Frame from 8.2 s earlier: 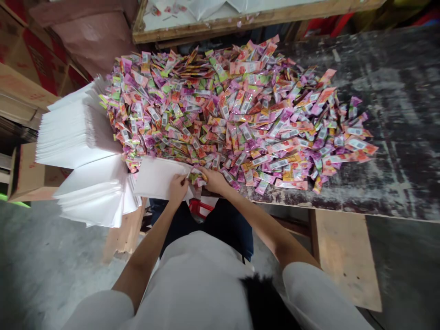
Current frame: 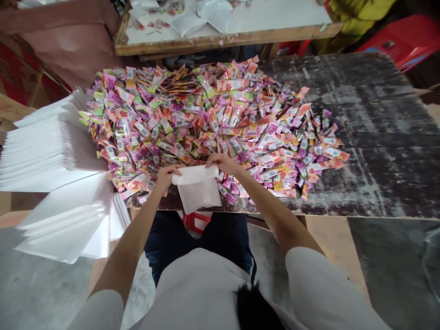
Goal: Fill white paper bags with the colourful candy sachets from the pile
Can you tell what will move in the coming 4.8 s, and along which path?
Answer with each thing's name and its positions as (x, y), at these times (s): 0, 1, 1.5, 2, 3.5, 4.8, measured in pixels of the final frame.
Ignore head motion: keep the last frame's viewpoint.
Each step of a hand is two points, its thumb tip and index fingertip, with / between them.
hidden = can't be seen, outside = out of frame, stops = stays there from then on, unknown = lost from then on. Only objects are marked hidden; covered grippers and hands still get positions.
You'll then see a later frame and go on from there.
white paper bag: (197, 188) (191, 154) hidden hidden hidden hidden
bunch of colourful candy sachets: hidden hidden hidden hidden (213, 157) (200, 157)
left hand: (179, 173)/(180, 174) (136, 168)/(133, 158) (158, 192)/(159, 190) (181, 180)/(182, 173) (153, 176)/(151, 172) (156, 187)/(159, 184)
right hand: (211, 165)/(208, 167) (201, 128)/(204, 129) (195, 121)/(189, 114) (204, 177)/(200, 172) (207, 158)/(207, 157) (194, 159)/(195, 158)

